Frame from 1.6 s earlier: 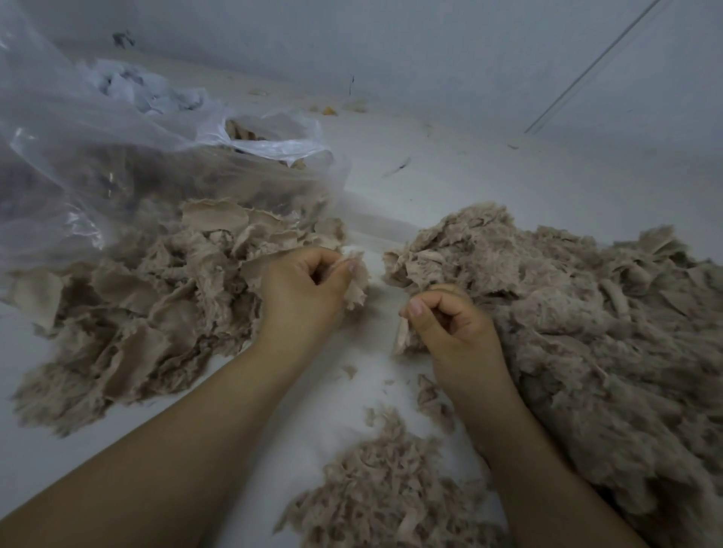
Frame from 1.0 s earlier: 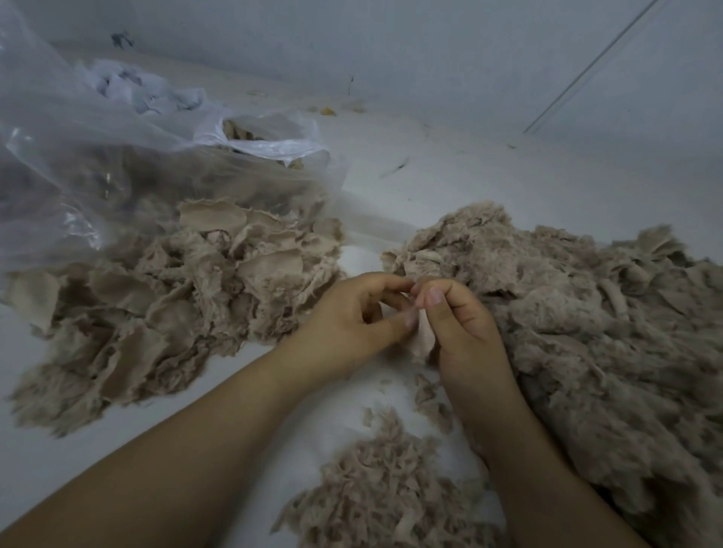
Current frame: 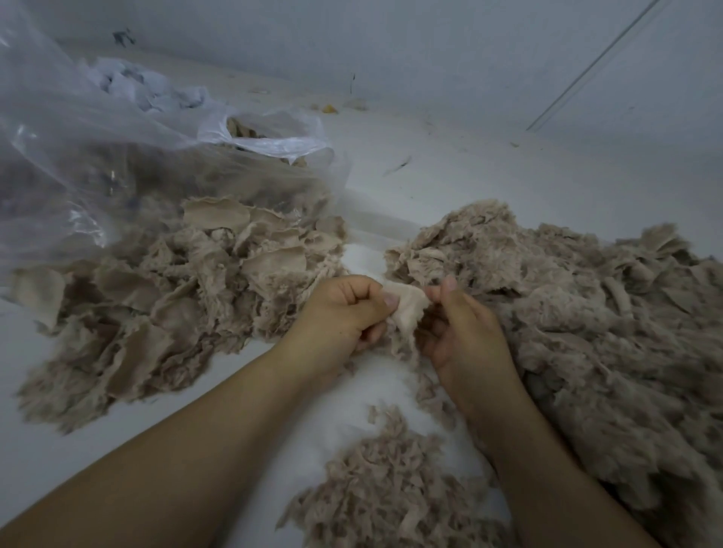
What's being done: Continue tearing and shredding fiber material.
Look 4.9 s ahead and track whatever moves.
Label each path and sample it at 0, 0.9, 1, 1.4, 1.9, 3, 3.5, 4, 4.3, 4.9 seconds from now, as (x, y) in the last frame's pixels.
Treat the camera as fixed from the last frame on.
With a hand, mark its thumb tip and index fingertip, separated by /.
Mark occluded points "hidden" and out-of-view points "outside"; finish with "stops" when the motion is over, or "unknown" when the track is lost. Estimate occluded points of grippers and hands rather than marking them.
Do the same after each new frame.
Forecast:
beige fiber piece: (407, 311) (370, 275) (381, 278) (371, 272) (404, 350) hidden (313, 301) stops
heap of small fiber shreds: (387, 489) (387, 489) (387, 489) (387, 489) (387, 489) (387, 489) outside (445, 538) stops
left hand: (390, 298)/(385, 317) (368, 266)/(375, 282) (386, 274)/(387, 296) (377, 272)/(372, 291) (416, 341)/(407, 354) (374, 340)/(379, 327) (441, 439)/(441, 443) (310, 298)/(307, 295) (313, 310)/(322, 310) (408, 309)/(411, 315)
right hand: (436, 277)/(407, 298) (394, 308)/(385, 342) (381, 318)/(388, 349) (366, 360)/(353, 357) (406, 301)/(408, 328) (469, 284)/(447, 321) (477, 284)/(455, 315) (419, 309)/(413, 290) (411, 315)/(412, 273) (434, 305)/(432, 288)

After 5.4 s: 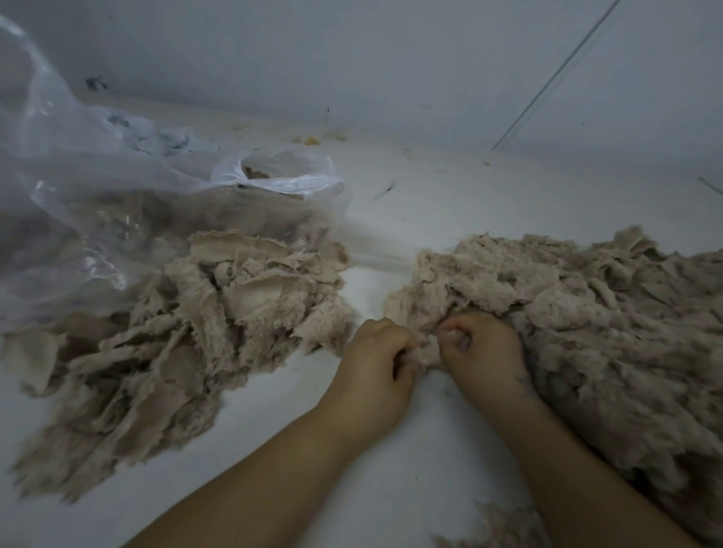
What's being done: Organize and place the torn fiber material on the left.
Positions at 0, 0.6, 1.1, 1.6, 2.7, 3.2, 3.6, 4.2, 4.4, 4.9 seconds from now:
beige fiber piece: (425, 351) (421, 347) (406, 336) (417, 354) (399, 349) (402, 341) (366, 346) (310, 353) (291, 356) (291, 356)
beige fiber piece: hidden hidden hidden hidden hidden hidden (392, 333) (392, 333) (407, 339) (411, 331)
left hand: (407, 358)/(407, 366) (405, 338)/(402, 342) (387, 326)/(389, 327) (400, 344)/(416, 350) (374, 308)/(373, 342) (379, 307)/(361, 337) (342, 324)/(340, 326) (333, 326)/(337, 312) (388, 333)/(391, 311) (388, 325)/(390, 329)
right hand: (444, 338)/(434, 333) (427, 341)/(416, 343) (439, 341)/(435, 317) (410, 325)/(407, 355) (405, 331)/(414, 364) (412, 326)/(420, 361) (437, 328)/(422, 326) (413, 333)/(406, 318) (410, 337)/(401, 318) (441, 326)/(414, 324)

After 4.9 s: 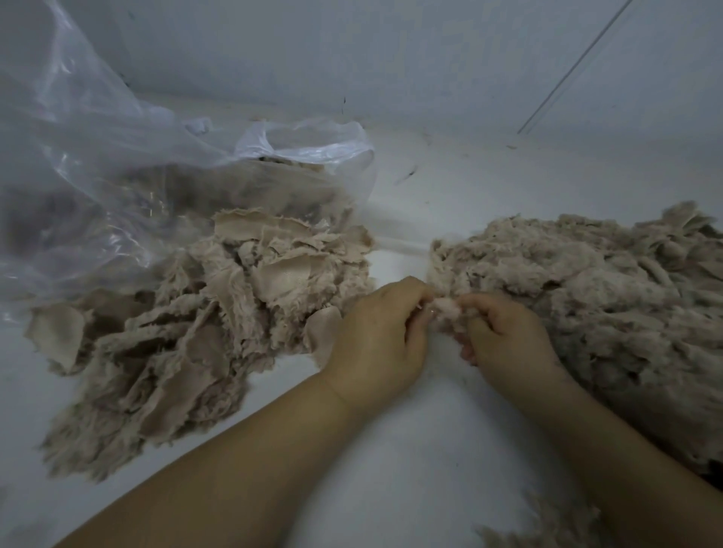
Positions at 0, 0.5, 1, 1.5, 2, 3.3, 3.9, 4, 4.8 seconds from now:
beige fiber piece: (444, 311) (436, 309) (446, 347) (415, 304) (438, 316) hidden hidden hidden hidden
tiny beige fiber scrap: hidden hidden hidden (441, 386) (457, 426) stops
left hand: (421, 303)/(422, 308) (432, 313)/(428, 313) (437, 310)/(441, 304) (392, 271)/(399, 292) (401, 274)/(409, 306) (398, 329)/(399, 315) (429, 304)/(440, 311) (411, 285)/(420, 300) (418, 298)/(424, 314)
right hand: (474, 307)/(446, 305) (445, 302)/(440, 322) (448, 323)/(437, 324) (439, 360)/(422, 372) (447, 309)/(462, 342) (469, 291)/(453, 315) (461, 281)/(433, 318) (464, 285)/(433, 297) (458, 295)/(448, 326)

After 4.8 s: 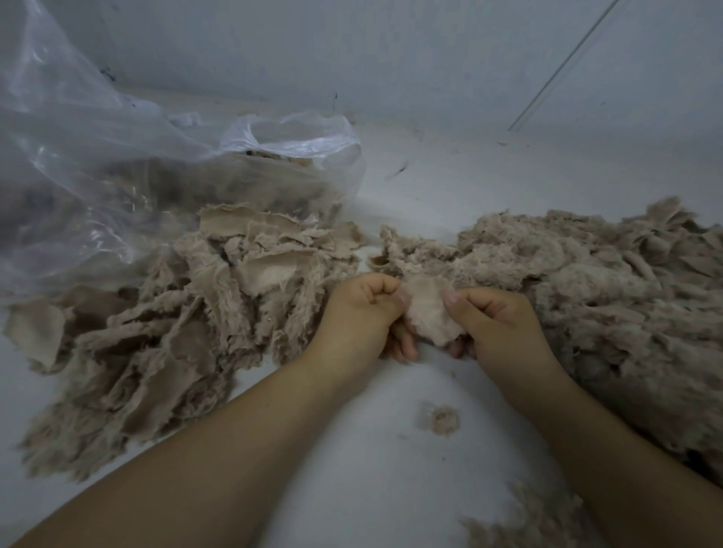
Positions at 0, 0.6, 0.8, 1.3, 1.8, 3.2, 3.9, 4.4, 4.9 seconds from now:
beige fiber piece: (430, 310) (409, 312) hidden hidden hidden hidden hidden hidden hidden
beige fiber piece: hidden hidden hidden hidden hidden (429, 313) (433, 322) (436, 328) (404, 323)
left hand: (406, 294)/(412, 309) (379, 291)/(384, 285) (331, 301)/(340, 300) (407, 301)/(419, 251) (422, 272)/(419, 270) (408, 297)/(408, 310) (405, 327)/(415, 329) (416, 315)/(416, 332) (377, 311)/(375, 326)
right hand: (446, 291)/(435, 321) (462, 279)/(440, 306) (471, 274)/(444, 303) (470, 275)/(447, 305) (467, 279)/(448, 301) (456, 296)/(441, 308) (453, 291)/(468, 329) (449, 292)/(461, 324) (451, 296)/(448, 317)

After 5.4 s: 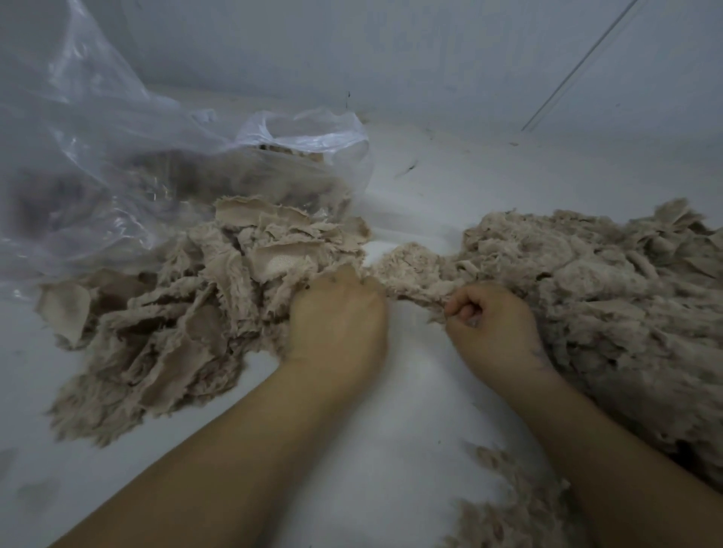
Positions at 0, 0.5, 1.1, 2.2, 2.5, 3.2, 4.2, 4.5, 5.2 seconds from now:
beige fiber piece: hidden hidden (430, 323) (397, 308) (408, 311) (419, 312) (419, 298) (416, 292) (441, 315)
left hand: (353, 318)/(359, 305) (424, 334)/(439, 324) (402, 319)/(416, 289) (395, 285)/(396, 307) (404, 285)/(415, 298) (450, 313)/(454, 318) (405, 274)/(415, 288) (402, 271)/(418, 286) (421, 394)/(424, 393)
right hand: (455, 320)/(446, 317) (448, 322)/(419, 293) (445, 322)/(445, 310) (482, 313)/(463, 302) (479, 289)/(458, 260) (427, 294)/(424, 289) (440, 285)/(439, 297) (439, 287)/(436, 299) (461, 289)/(454, 306)

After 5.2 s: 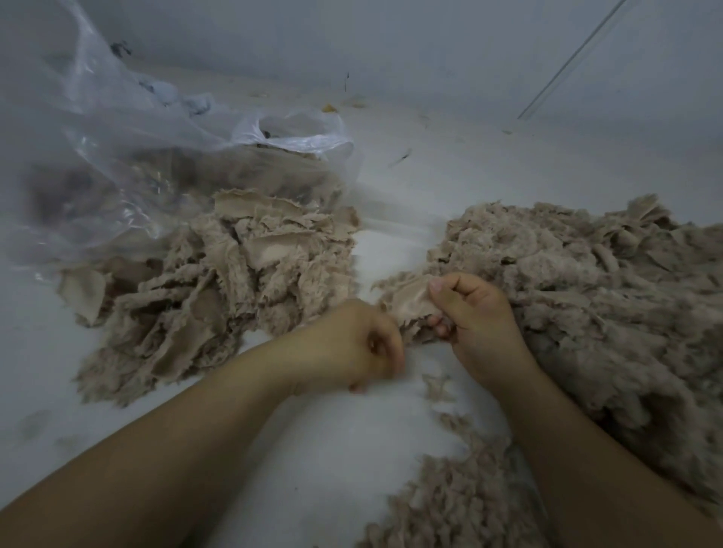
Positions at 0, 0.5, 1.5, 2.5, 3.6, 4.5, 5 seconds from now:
beige fiber piece: (413, 302) (397, 307) (420, 321) (407, 325) (326, 281) (326, 281) hidden
beige fiber piece: hidden hidden hidden (404, 282) (405, 278) (401, 299) (414, 295)
left hand: (394, 370)/(396, 369) (386, 279)/(383, 294) (398, 297)/(401, 309) (402, 291)/(393, 315) (388, 305)/(400, 292) (372, 282)/(382, 294) (385, 288)/(361, 298)
right hand: (431, 280)/(424, 294) (423, 296)/(417, 303) (424, 285)/(424, 290) (412, 309)/(398, 334) (428, 290)/(415, 279) (420, 291)/(413, 289) (453, 283)/(444, 283)

